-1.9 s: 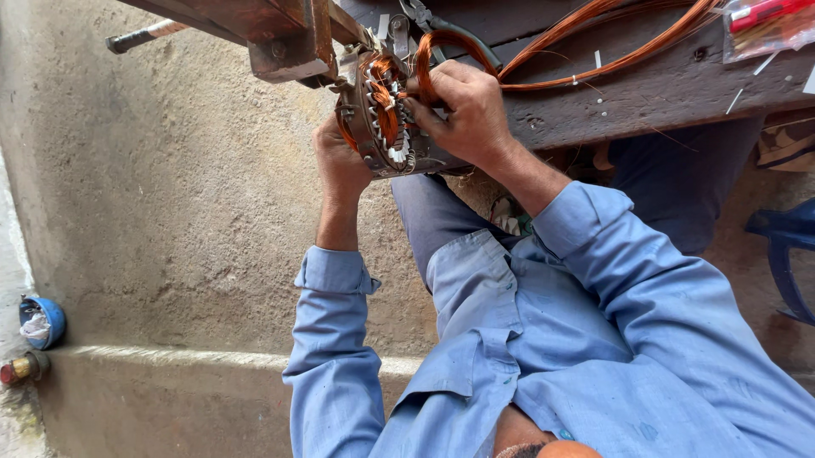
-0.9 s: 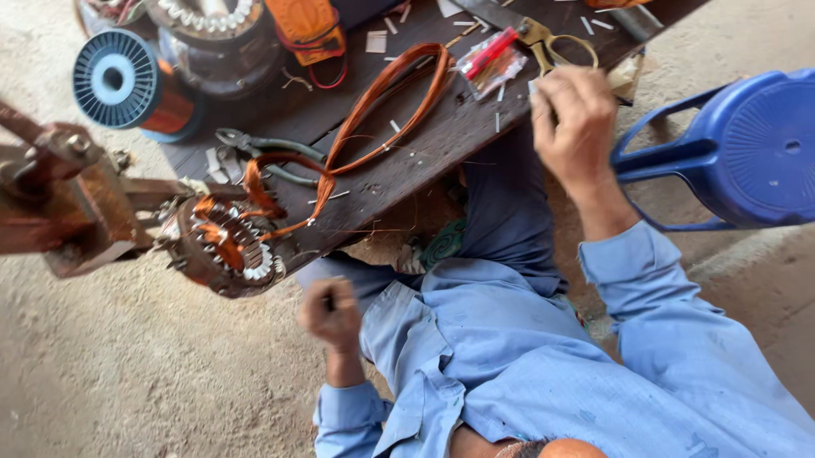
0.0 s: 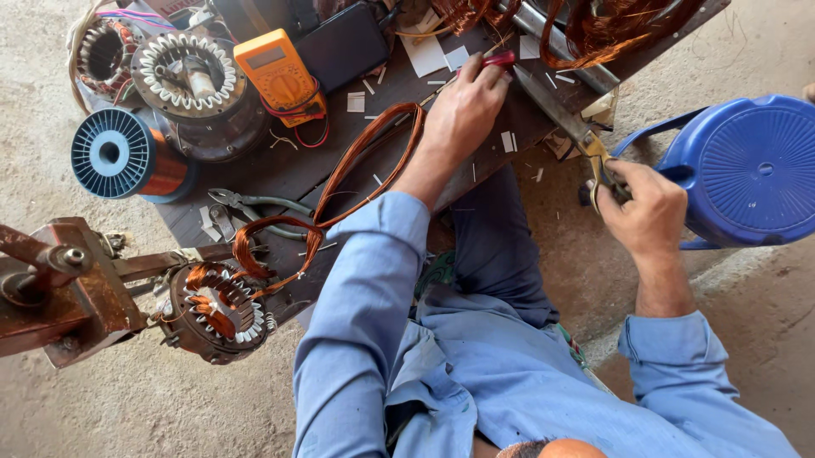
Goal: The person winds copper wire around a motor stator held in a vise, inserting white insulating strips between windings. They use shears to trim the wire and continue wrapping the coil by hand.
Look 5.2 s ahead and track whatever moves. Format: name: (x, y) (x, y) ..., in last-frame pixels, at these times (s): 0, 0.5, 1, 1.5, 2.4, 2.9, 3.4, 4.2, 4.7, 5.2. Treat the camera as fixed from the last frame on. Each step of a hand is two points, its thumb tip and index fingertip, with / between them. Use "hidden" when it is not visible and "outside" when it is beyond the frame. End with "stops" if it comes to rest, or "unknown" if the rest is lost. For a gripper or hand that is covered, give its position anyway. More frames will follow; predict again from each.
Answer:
large brass-handled shears: (591, 144) (577, 159) (584, 166) (583, 175) (513, 202) (514, 204) (514, 206) (512, 209) (526, 200) (512, 210)
clear plastic packet with red contents: (499, 62) (486, 27) (487, 39) stops
small white insulating paper piece: (508, 141) (508, 141) (508, 141) (504, 154) (490, 136) (489, 124) (482, 128) (479, 132) (482, 138) (489, 132)
left hand: (496, 91)/(505, 66) (449, 34)/(463, 20) (524, 83)/(546, 50) (507, 183)/(516, 165) (487, 125)/(484, 110) (494, 117)/(491, 102) (481, 131)/(478, 115) (480, 136)/(475, 119) (481, 135)/(472, 126) (484, 130)/(475, 117)
right hand: (599, 180)/(611, 168) (577, 198)/(594, 186) (589, 206)/(601, 187) (576, 209)/(594, 189) (515, 238)/(498, 225) (516, 232)/(501, 227) (523, 243)/(507, 237) (504, 244)/(507, 246) (519, 238)/(513, 239) (513, 253)/(503, 246)

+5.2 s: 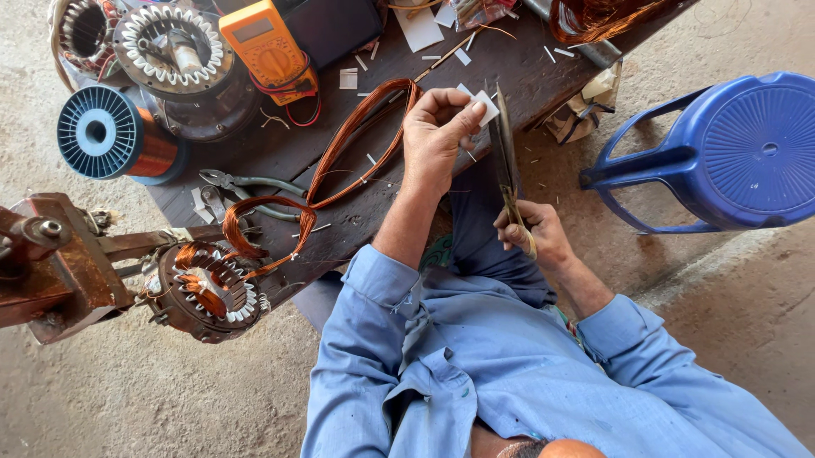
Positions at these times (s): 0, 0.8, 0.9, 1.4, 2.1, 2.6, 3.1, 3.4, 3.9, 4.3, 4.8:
large brass-handled shears: (507, 188) (509, 194) (511, 193) (510, 194) (517, 188) (509, 191) (513, 192) (513, 192) (510, 192) (510, 175) (537, 104)
small white insulating paper piece: (484, 108) (480, 111) (481, 111) (481, 112) (469, 110) (483, 107) (488, 110) (488, 111) (486, 111) (479, 113) (422, 213)
left hand: (479, 105)/(469, 92) (480, 112)/(476, 95) (482, 113)/(478, 95) (482, 115)/(478, 96) (473, 111)/(464, 79) (482, 113)/(475, 93) (486, 118)/(480, 98) (487, 119)/(481, 98) (485, 117)/(479, 99) (477, 122)/(475, 105) (420, 223)/(419, 203)
right hand: (508, 231)/(498, 226) (505, 236)/(501, 230) (502, 235)/(502, 230) (499, 230)/(503, 234) (513, 222)/(510, 225) (498, 230)/(506, 228) (496, 231)/(509, 231) (496, 230)/(509, 234) (497, 227)/(509, 237) (502, 208)/(514, 216) (541, 141)/(577, 124)

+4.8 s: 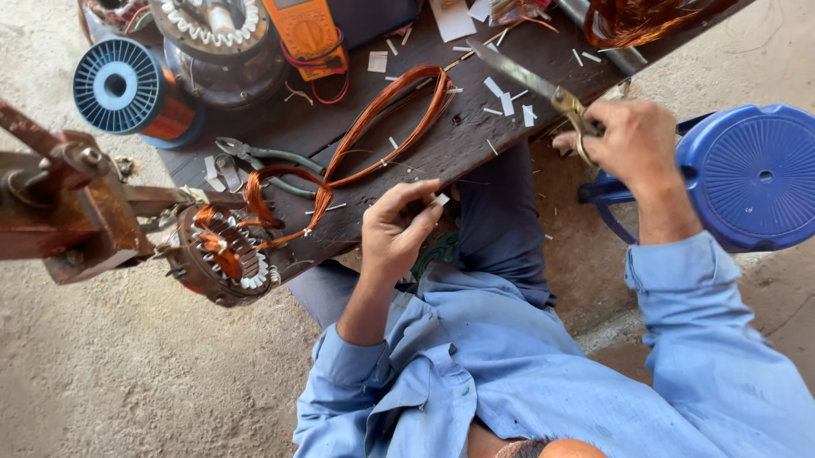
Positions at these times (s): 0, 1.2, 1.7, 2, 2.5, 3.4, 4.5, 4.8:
large brass-handled shears: (564, 102) (532, 59) stops
small white insulating paper piece: (441, 200) (372, 280) (363, 290) (343, 296) (293, 278) hidden (251, 234) (259, 242)
left hand: (438, 209)/(439, 189) (381, 290)/(370, 270) (372, 294)/(360, 287) (350, 301)/(340, 295) (290, 306)/(287, 299) (255, 278)/(246, 253) stops
right hand: (557, 144)/(592, 131) (377, 286)/(369, 269) (368, 292)/(361, 280) (348, 296)/(341, 285) (303, 274)/(297, 266) (275, 238)/(271, 232) (269, 247)/(260, 239) (276, 246)/(263, 240)

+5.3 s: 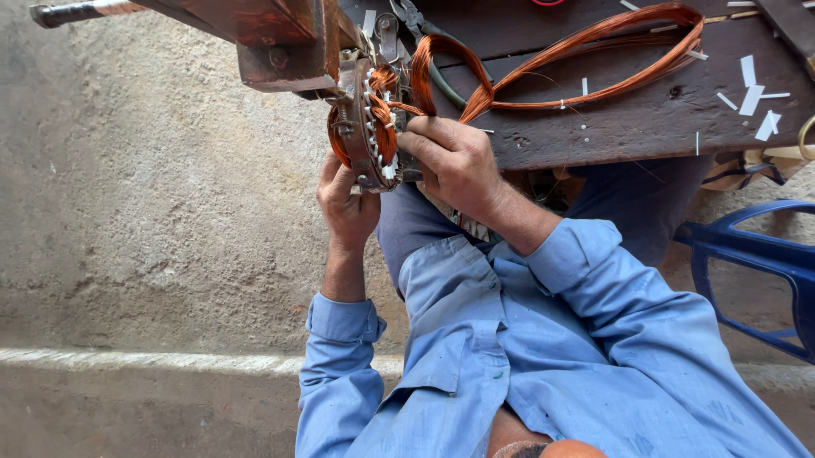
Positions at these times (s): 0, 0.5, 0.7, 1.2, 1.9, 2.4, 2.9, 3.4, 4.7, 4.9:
white insulating paper strip: (751, 100) (751, 100) (751, 100) (751, 100) (705, 146) (566, 213) (497, 249) (490, 246) (462, 221) (455, 218)
left hand: (374, 165)/(369, 141) (360, 192)/(321, 159) (351, 200)/(334, 194) (429, 221)/(424, 221) (496, 238)/(492, 232) (503, 244)/(508, 221) (489, 255)/(490, 244) (486, 249)/(493, 237) (455, 231)/(457, 217) (451, 227)/(451, 214)
right hand: (420, 154)/(400, 135) (504, 178)/(509, 166) (682, 139)/(694, 132) (772, 114)/(793, 81) (693, 169)/(708, 151) (584, 217)/(590, 213) (501, 258)/(505, 247) (501, 256)/(498, 246) (477, 236)/(467, 220) (469, 230)/(460, 216)

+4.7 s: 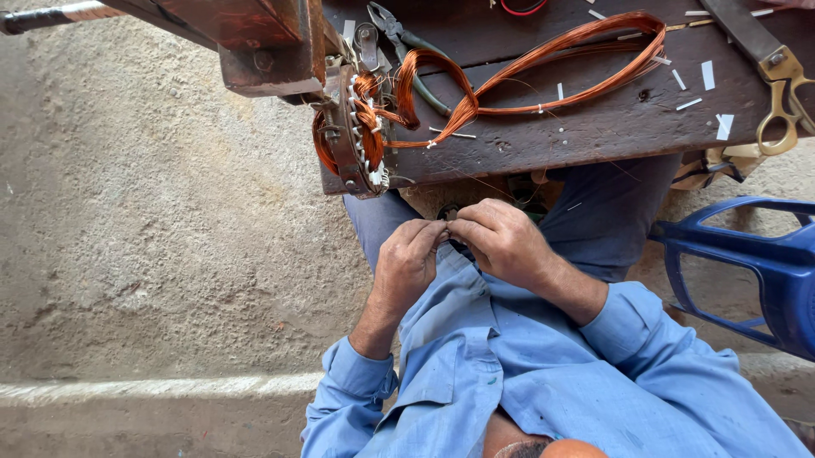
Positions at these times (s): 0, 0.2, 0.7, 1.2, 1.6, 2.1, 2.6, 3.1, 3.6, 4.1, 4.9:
white insulating paper strip: (447, 226) (440, 223) (421, 220) (386, 140) (376, 114) (376, 113) (376, 112) (375, 113) hidden hidden hidden
left hand: (441, 236)/(442, 222) (437, 233)/(436, 219) (418, 230)/(417, 220) (322, 161)/(322, 148) (343, 137)/(340, 124) (346, 140)/(345, 132) (348, 140)/(346, 130) (342, 140)/(342, 135) (345, 140)/(344, 138) (341, 134)/(341, 123) (336, 134)/(337, 130)
right hand: (462, 239)/(452, 224) (455, 235)/(445, 221) (435, 231)/(424, 219) (395, 154)/(399, 143) (384, 125)/(385, 110) (389, 123)/(387, 110) (389, 120)/(388, 113) (396, 114)/(380, 102) (378, 112)/(377, 99) (394, 116)/(380, 106) (399, 133)/(379, 111)

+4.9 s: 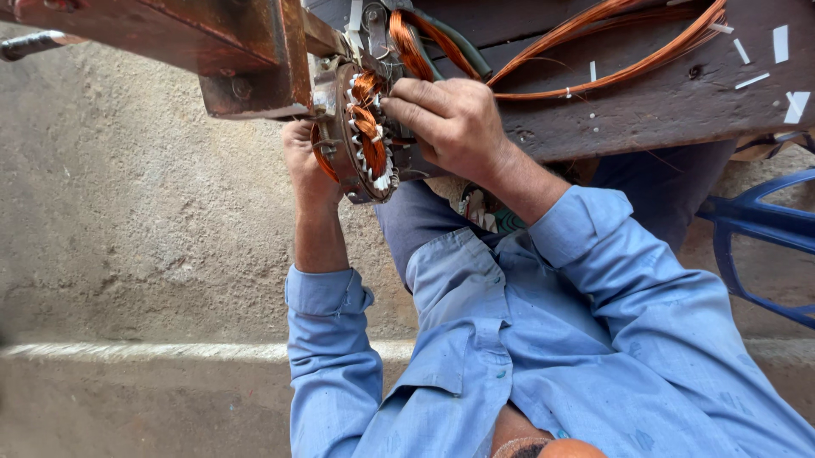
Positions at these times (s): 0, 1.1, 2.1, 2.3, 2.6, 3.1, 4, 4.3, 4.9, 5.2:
left hand: (347, 125)/(349, 120) (359, 119)/(349, 97) (364, 117)/(350, 96) (360, 118)/(345, 98) (365, 144)/(359, 133) (382, 128)/(372, 123) (385, 145)/(362, 131) (366, 144)/(350, 128) (373, 147)/(351, 125) (353, 145)/(342, 128)
right hand: (412, 123)/(389, 102) (397, 107)/(397, 76) (440, 111)/(420, 88) (431, 117)/(411, 103) (402, 129)/(392, 113) (393, 148)/(388, 126) (398, 149)/(399, 132) (398, 155)/(397, 130) (390, 145)/(400, 126) (396, 147)/(401, 128)

